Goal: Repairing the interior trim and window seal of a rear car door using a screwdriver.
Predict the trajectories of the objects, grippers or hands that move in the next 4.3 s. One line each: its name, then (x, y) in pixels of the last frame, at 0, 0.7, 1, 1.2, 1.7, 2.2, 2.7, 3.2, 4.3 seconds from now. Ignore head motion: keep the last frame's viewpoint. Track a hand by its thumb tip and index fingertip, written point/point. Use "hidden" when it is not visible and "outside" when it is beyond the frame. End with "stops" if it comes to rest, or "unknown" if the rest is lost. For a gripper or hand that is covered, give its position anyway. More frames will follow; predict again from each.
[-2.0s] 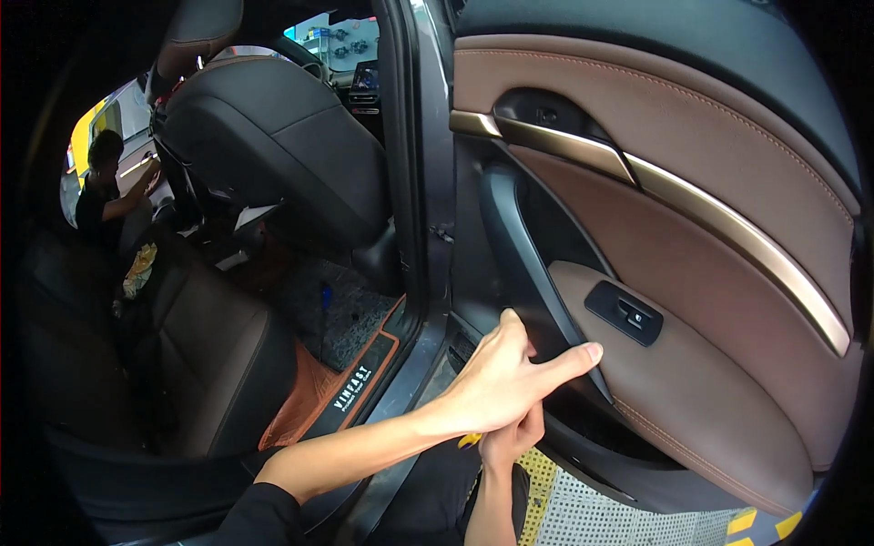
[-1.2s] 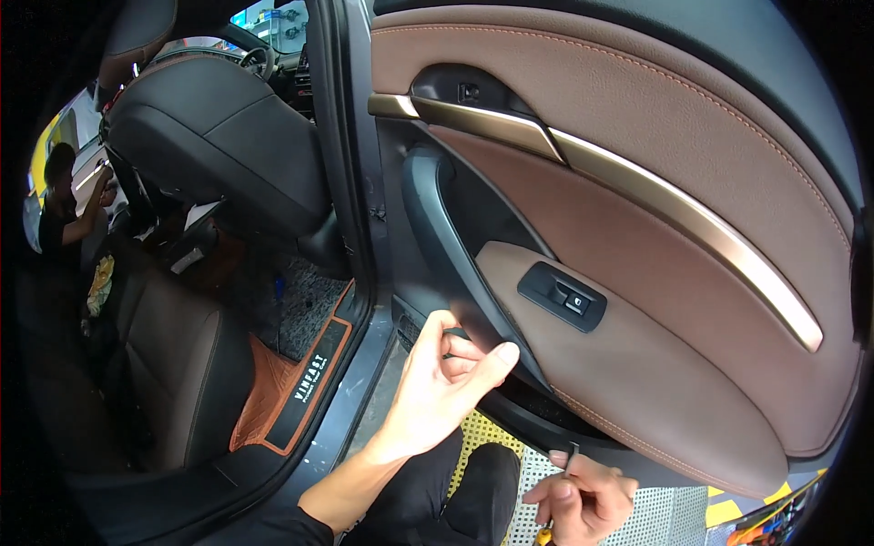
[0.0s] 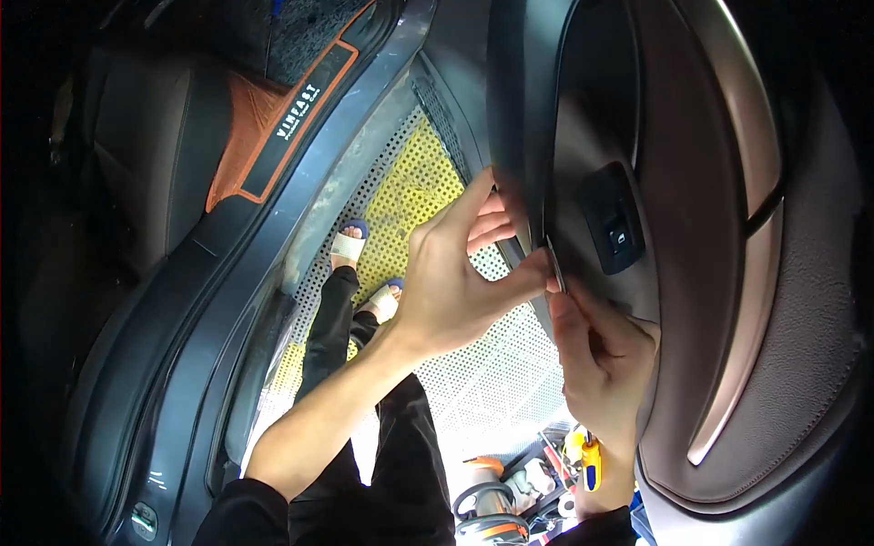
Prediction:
yellow-handled screwdriver: (589, 437) (591, 443) (594, 449) (616, 455) (659, 461) (687, 485) (695, 491) (677, 506) (544, 540)
left hand: (547, 268)/(529, 177) (552, 262)/(524, 197) (560, 258)/(519, 188) (557, 261)/(525, 193) (555, 264)/(523, 192) (558, 260)/(523, 187) (554, 263)/(521, 187) (555, 264)/(527, 185) (539, 270)/(515, 197)
right hand: (559, 304)/(554, 280) (573, 301)/(566, 282) (581, 300)/(566, 282) (588, 295)/(564, 291) (581, 287)/(571, 293) (583, 274)/(577, 302) (571, 266)/(572, 305) (566, 264)/(559, 297) (538, 257)/(536, 276)

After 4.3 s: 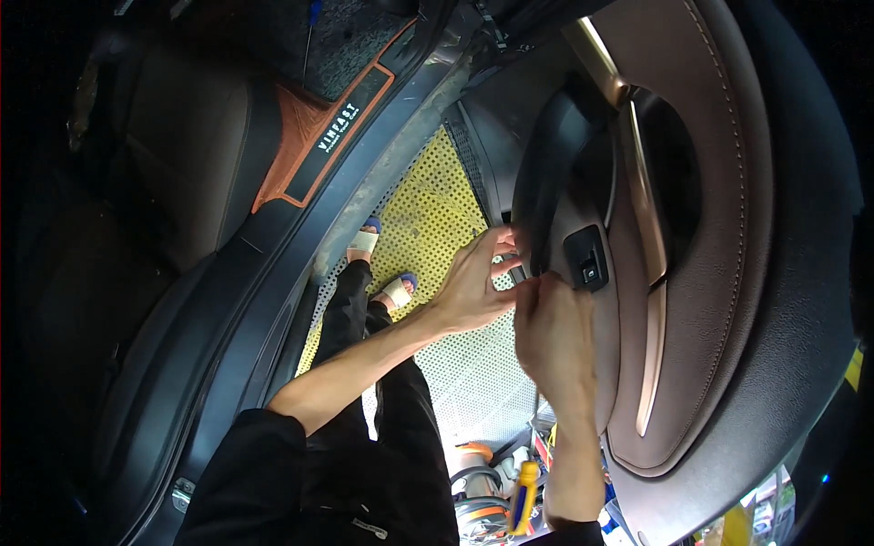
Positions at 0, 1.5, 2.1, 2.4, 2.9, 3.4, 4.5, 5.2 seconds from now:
yellow-handled screwdriver: (530, 461) (409, 310) (325, 67) (332, 73) stops
blue-handled screwdriver: (310, 30) (310, 30) (310, 30) (310, 30) (300, 44) hidden (306, 297) (317, 325)
left hand: (534, 288)/(522, 233) (286, 185)/(293, 183) (249, 91)/(240, 64) (253, 89)/(242, 62) (259, 85)/(251, 63) (418, 325)/(431, 303) (371, 416)/(371, 360) (373, 401)/(395, 363)
right hand: (534, 283)/(532, 294) (410, 329)/(409, 308) (340, 96)/(350, 84) (337, 64)/(346, 61) (350, 75)/(350, 83) (482, 279)/(461, 297) (653, 236)/(602, 174) (636, 239)/(603, 162)

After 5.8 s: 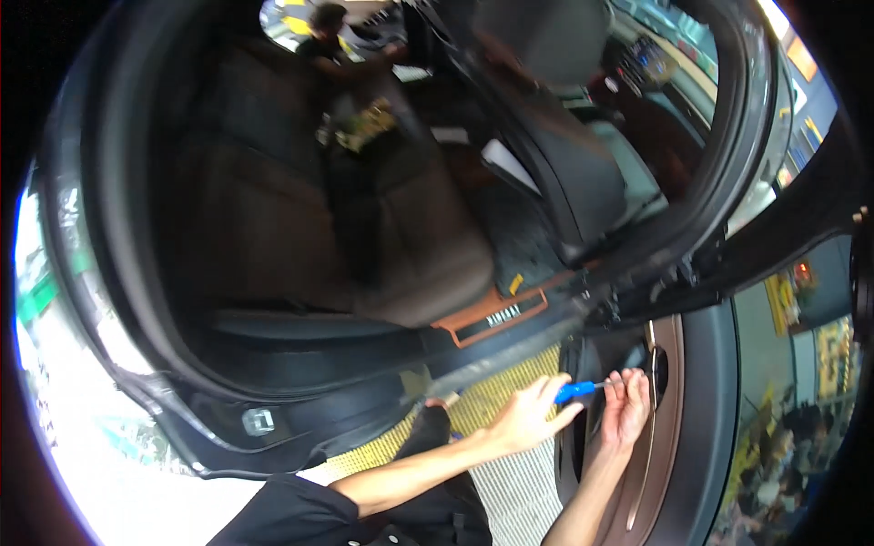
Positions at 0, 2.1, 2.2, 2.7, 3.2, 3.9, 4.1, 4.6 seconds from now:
blue-handled screwdriver: (594, 386) (591, 397) (591, 392) (596, 398) (597, 404) (595, 400) stops
left hand: (572, 398)/(562, 383) (580, 399)/(585, 402) (580, 389)/(588, 398) (589, 407)/(594, 398) (592, 418)/(596, 399) (591, 400)/(592, 394) (586, 392)/(589, 399) (590, 410)/(586, 391)

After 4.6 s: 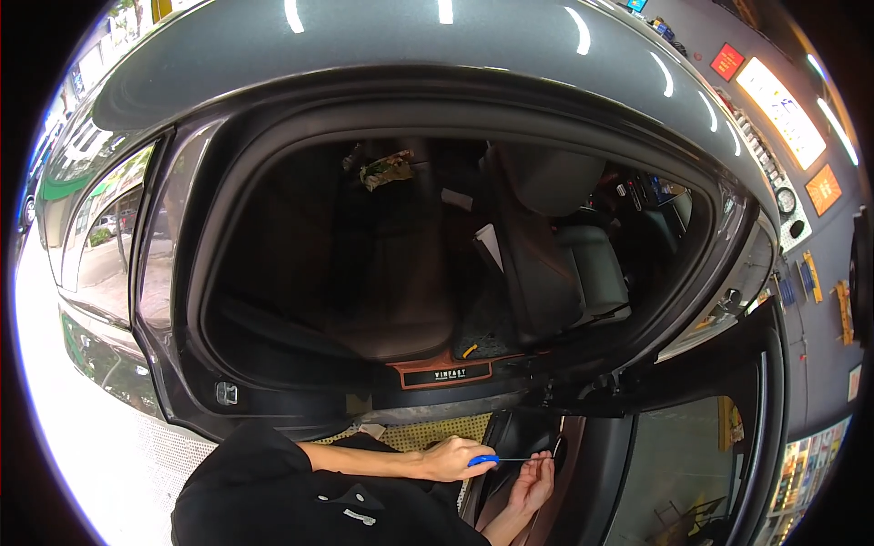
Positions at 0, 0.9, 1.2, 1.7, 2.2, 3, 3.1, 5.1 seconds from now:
blue-handled screwdriver: (498, 459) (502, 455) (501, 456) (499, 457) (478, 458) (475, 447) (476, 446) (466, 448)
left hand: (490, 469)/(492, 454) (491, 462)/(497, 450) (494, 450)/(491, 459) (491, 462)/(493, 452) (475, 466)/(485, 452) (473, 453)/(473, 445) (472, 449)/(468, 444) (464, 439)/(452, 444)
right hand: (548, 460)/(549, 453) (550, 458)/(550, 450) (549, 459)/(549, 450) (548, 458)/(548, 450) (530, 451)/(525, 443) (535, 448)/(531, 438) (536, 452)/(533, 442) unknown

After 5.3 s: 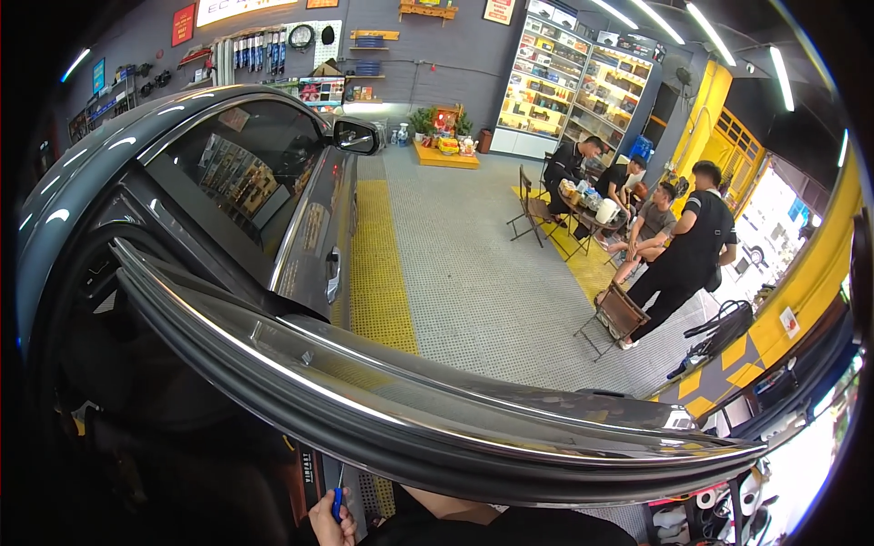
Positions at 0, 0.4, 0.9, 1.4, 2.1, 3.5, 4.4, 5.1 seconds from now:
left hand: (327, 492)/(339, 497) (334, 496)/(332, 487) (330, 497)/(334, 489) (334, 495)/(336, 489) (342, 496)/(339, 485) (317, 488)/(327, 484) (336, 500)/(340, 497) (339, 500)/(345, 498)

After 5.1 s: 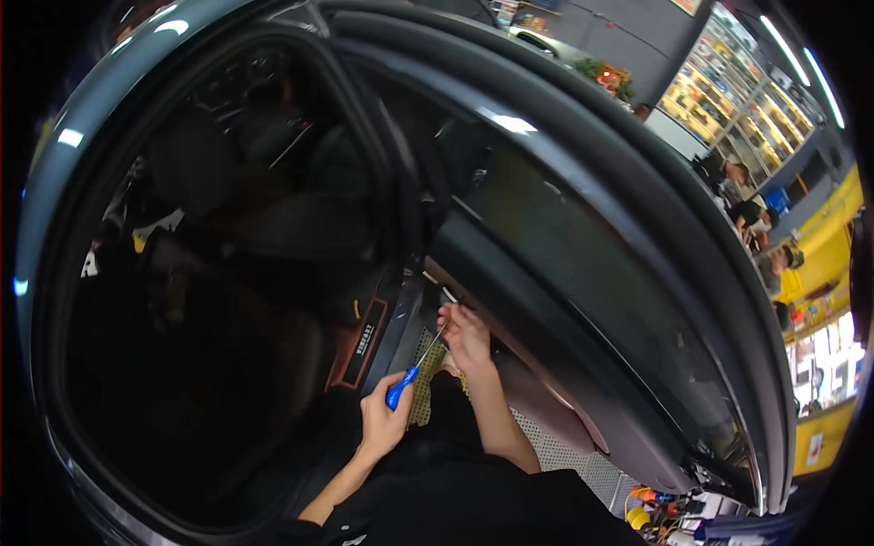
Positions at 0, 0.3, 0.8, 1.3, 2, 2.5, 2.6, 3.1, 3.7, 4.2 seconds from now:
blue-handled screwdriver: (415, 367) (418, 363) (435, 351) (440, 354) (438, 353) (432, 352) (436, 353) (434, 351) (436, 351) (444, 360)
left hand: (401, 381)/(406, 382) (393, 368)/(413, 376) (398, 366)/(425, 385) (418, 379)/(415, 379) (408, 375)/(423, 386) (404, 379)/(409, 385) (399, 375)/(419, 393) (401, 376)/(414, 385) (397, 370)/(413, 397) (416, 380)/(423, 387)
right hand: (455, 306)/(448, 305) (455, 312)/(443, 311) (467, 301)/(456, 305) (469, 304)/(457, 301) (466, 302)/(458, 305) (461, 308)/(458, 306) (463, 306)/(455, 305) (464, 308)/(456, 307) (465, 304)/(458, 303) (466, 307)/(465, 312)

